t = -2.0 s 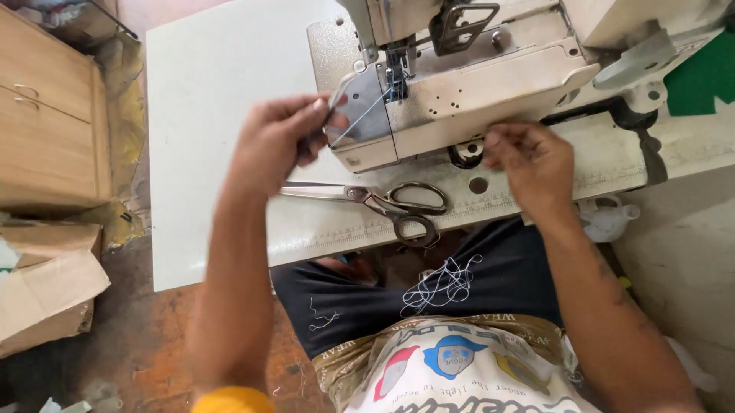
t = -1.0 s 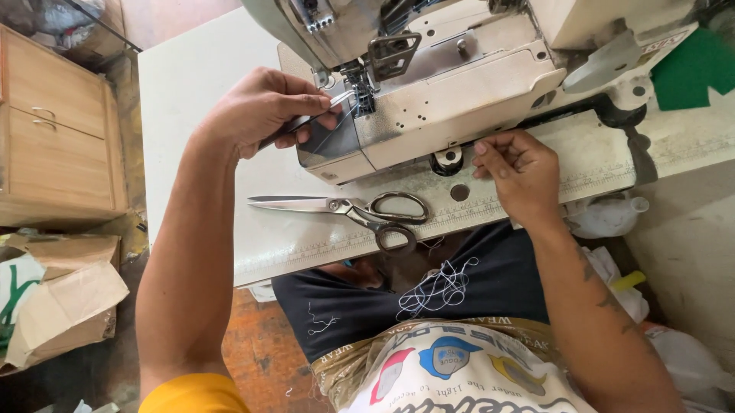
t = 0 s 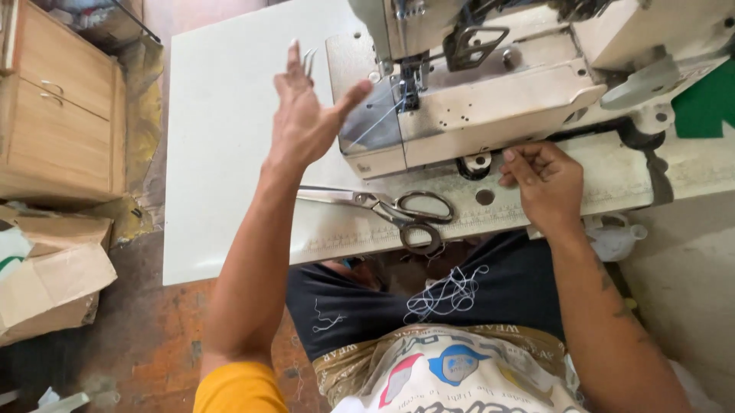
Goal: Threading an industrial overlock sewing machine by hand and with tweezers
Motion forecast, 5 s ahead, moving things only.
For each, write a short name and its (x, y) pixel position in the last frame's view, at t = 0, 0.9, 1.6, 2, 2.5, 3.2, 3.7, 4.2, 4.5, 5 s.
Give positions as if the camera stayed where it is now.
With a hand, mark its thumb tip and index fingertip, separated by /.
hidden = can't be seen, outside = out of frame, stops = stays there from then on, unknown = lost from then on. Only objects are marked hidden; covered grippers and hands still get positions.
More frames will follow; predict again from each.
bent-tip metal tweezers: (308, 69) (515, 182) (498, 141) (507, 138) (503, 139) (485, 148) (473, 123) (448, 107) (448, 107) (488, 127)
light blue sewing thread: (374, 123) hidden (401, 84) (401, 89) (400, 89) (395, 109) (393, 118) stops
left hand: (371, 85)/(290, 39) (411, 109)/(399, 109) (397, 87)/(405, 85) (402, 97)/(405, 97) (410, 93)/(401, 105) (392, 146)/(420, 126) (394, 148)/(401, 141) (373, 143)/(388, 137) (375, 144)/(390, 139) (389, 149)/(402, 142)
right hand: (509, 152)/(509, 157) (474, 193)/(481, 176) (453, 159)/(466, 166) (459, 157)/(474, 163) (458, 160)/(472, 168) (451, 162)/(452, 166) (478, 134)/(472, 113) (454, 111)/(446, 101) (454, 112)/(447, 100) (481, 137)/(479, 115)

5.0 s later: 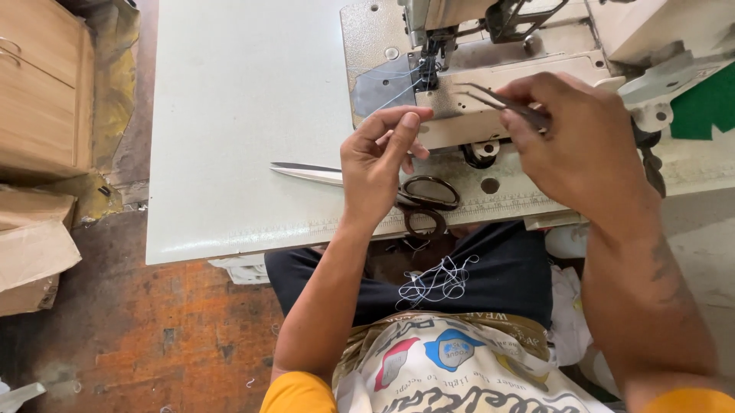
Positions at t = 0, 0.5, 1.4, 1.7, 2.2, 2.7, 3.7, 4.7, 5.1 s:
bent-tip metal tweezers: (511, 107) (487, 133) (474, 137) (479, 133) (473, 136) (471, 87) (488, 106) stops
light blue sewing thread: (413, 92) (432, 98) (440, 111) (439, 111) (441, 114) (428, 80) (415, 83) stops
left hand: (412, 121)/(424, 116) (442, 129)/(450, 124) (446, 136)/(454, 130) (443, 136)/(452, 131) (438, 129)/(446, 124) (442, 124)/(430, 85) (437, 129)/(420, 92) stops
right hand: (504, 116)/(502, 94) (487, 143)/(482, 118) (476, 148)/(473, 133) (479, 143)/(478, 127) (471, 140)/(467, 135) (470, 87)/(473, 98) (452, 87)/(460, 94) stops

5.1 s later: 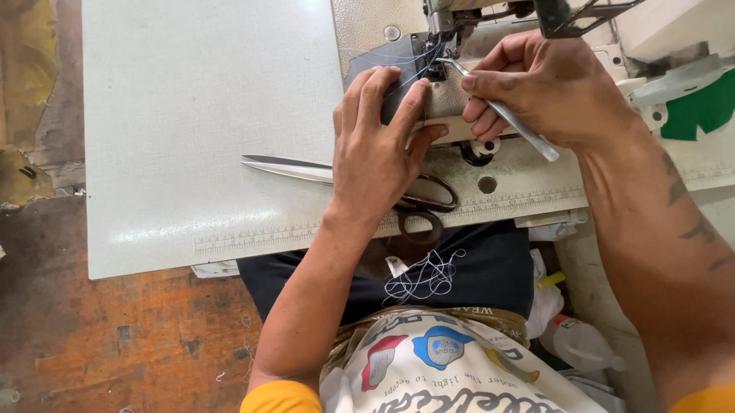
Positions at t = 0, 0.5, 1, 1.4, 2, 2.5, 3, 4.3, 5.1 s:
bent-tip metal tweezers: (501, 109) (501, 108) (505, 101) (508, 101) (495, 117) (494, 116) (496, 113) (354, 84) (364, 73)
left hand: (443, 121)/(423, 85) (442, 122)/(424, 84) (443, 120)/(424, 86) (441, 120)/(423, 84) (443, 122)/(424, 84) (441, 122)/(422, 85) (441, 122)/(423, 85) (348, 87)/(375, 101) (394, 61)/(390, 77)
right hand: (459, 79)/(469, 86) (459, 78)/(470, 85) (464, 76)/(469, 93) (466, 80)/(473, 91) (454, 85)/(469, 95) (453, 85)/(469, 92) (454, 82)/(471, 88) (510, 152)/(506, 145) (507, 154)/(506, 151)

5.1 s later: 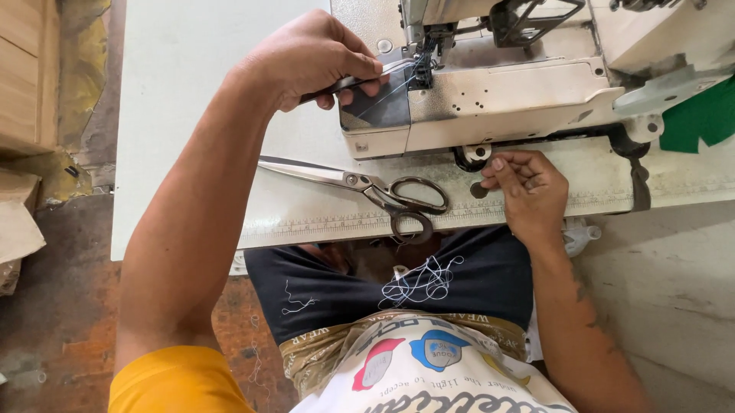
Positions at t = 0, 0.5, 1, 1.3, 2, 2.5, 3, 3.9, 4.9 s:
bent-tip metal tweezers: (354, 80) (356, 79) (320, 65) (354, 83) (354, 84) (353, 84) (307, 24) (496, 214) (513, 157)
light blue sewing thread: (400, 73) (402, 70) (384, 71) (400, 72) (402, 72) (400, 70) (384, 73) (395, 80) (411, 104)
left hand: (380, 71)/(377, 85) (382, 74)/(377, 88) (348, 50)/(346, 64) (378, 72)/(373, 88) (384, 79)/(376, 90) (383, 78)/(374, 92) (323, 27)/(308, 36) (411, 74)/(397, 47) (437, 147)/(441, 137)
right hand: (495, 161)/(495, 158) (495, 161)/(494, 160) (495, 161)/(493, 160) (496, 161)/(494, 160) (496, 162)/(495, 160) (494, 162)/(494, 161) (495, 162)/(494, 162) (462, 217)/(457, 200) (470, 156)/(472, 157)

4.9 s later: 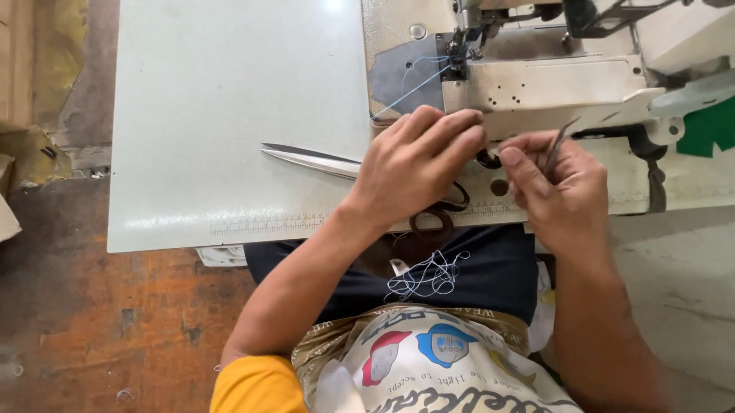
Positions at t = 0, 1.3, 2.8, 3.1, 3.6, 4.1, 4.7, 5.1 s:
bent-tip metal tweezers: (552, 153) (496, 147) (493, 132) (489, 147) (487, 163) (493, 164) (515, 166) (518, 97)
light blue sewing thread: (450, 92) (468, 104) (458, 103) (444, 92) (448, 96) (454, 98) (458, 101) (452, 67)
left hand: (471, 139)/(480, 129) (468, 136)/(472, 134) (479, 138)/(478, 120) (479, 131)/(481, 130) (478, 127)/(476, 131) (481, 130)/(480, 132) (502, 135)/(500, 129) (463, 117)/(445, 81)
right hand: (507, 150)/(505, 151) (499, 157)/(499, 141) (496, 139)/(499, 138) (508, 180)/(536, 133) unknown

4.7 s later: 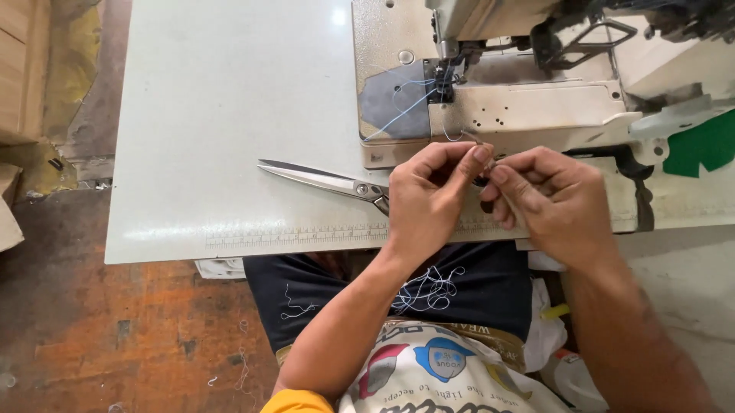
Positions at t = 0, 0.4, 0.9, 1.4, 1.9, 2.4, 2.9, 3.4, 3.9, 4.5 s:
bent-tip metal tweezers: (501, 186) (503, 120) (505, 124) (508, 124) (508, 122) (523, 128) (467, 182) (359, 95) (379, 93) (310, 65)
light blue sewing thread: (444, 124) (439, 91) (434, 91) (435, 90) (435, 90) (410, 102) (410, 102) (410, 102) (434, 87) (411, 85)
left hand: (486, 156)/(485, 151) (451, 138)/(433, 105) (447, 138)/(422, 102) (446, 138)/(421, 104) (446, 139)/(420, 105) (451, 159)/(420, 91) (440, 203)/(466, 157) (387, 76)/(386, 88) (411, 91)/(407, 102) (340, 53)/(337, 70)
right hand: (493, 174)/(489, 177) (487, 116)/(493, 127) (478, 108)/(482, 119) (476, 106)/(484, 119) (477, 104)/(484, 118) (499, 113)/(498, 118) (489, 209)/(455, 194) (504, 177)/(493, 178) stops

